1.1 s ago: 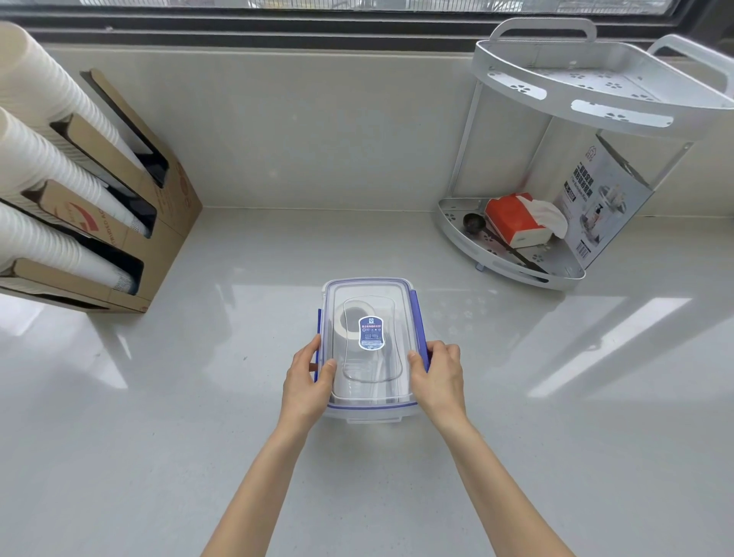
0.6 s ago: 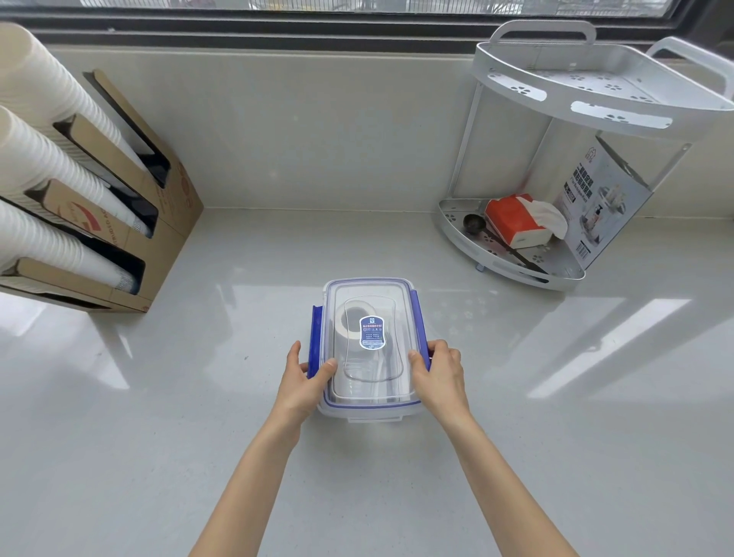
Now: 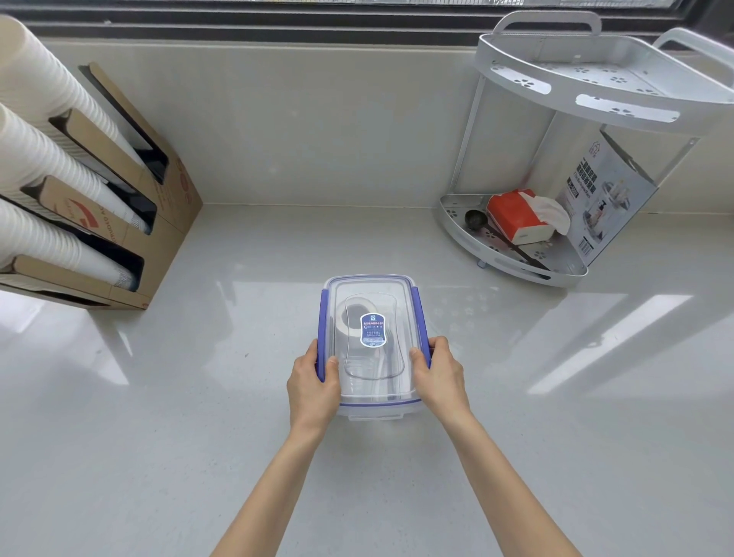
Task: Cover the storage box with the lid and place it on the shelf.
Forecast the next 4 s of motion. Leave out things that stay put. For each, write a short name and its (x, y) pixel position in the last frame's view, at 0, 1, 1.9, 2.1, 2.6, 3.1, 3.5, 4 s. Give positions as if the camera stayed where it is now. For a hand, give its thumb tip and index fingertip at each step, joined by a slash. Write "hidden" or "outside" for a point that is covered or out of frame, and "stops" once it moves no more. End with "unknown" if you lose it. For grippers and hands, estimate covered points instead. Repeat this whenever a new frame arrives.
clear plastic storage box with blue-latched lid: (372, 346) (389, 342) (556, 96) (610, 30) outside (624, 7) (609, 43) (619, 31)
left hand: (330, 355)/(324, 336) (354, 348)/(343, 323) (489, 106)/(447, 68) (569, 37)/outside outside (608, 18)/(618, 14) (602, 40)/(606, 36) (592, 5)/(592, 13)
right hand: (416, 344)/(422, 344) (432, 346)/(434, 331) (642, 65)/(630, 42) outside outside outside (668, 6)/(656, 11) outside

